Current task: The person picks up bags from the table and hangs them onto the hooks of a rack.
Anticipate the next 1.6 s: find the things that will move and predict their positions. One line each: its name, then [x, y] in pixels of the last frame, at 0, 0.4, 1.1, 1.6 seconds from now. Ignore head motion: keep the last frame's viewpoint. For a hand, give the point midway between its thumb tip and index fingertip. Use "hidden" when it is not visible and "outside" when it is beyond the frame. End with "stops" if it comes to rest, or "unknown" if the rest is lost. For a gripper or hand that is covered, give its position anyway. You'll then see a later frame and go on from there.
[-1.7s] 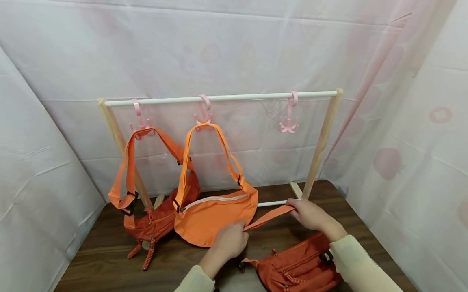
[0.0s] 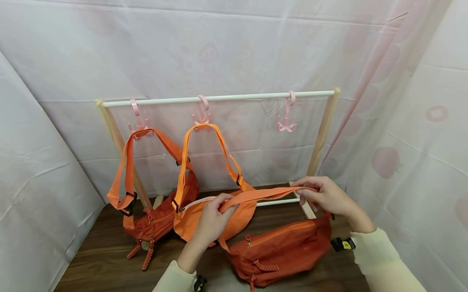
rust-orange waist bag with orange strap: [279, 251] [272, 225] [276, 204] [277, 192]
left hand: [237, 204] [233, 189] [235, 162] [236, 138]
right hand: [295, 191] [303, 172] [312, 145] [314, 126]

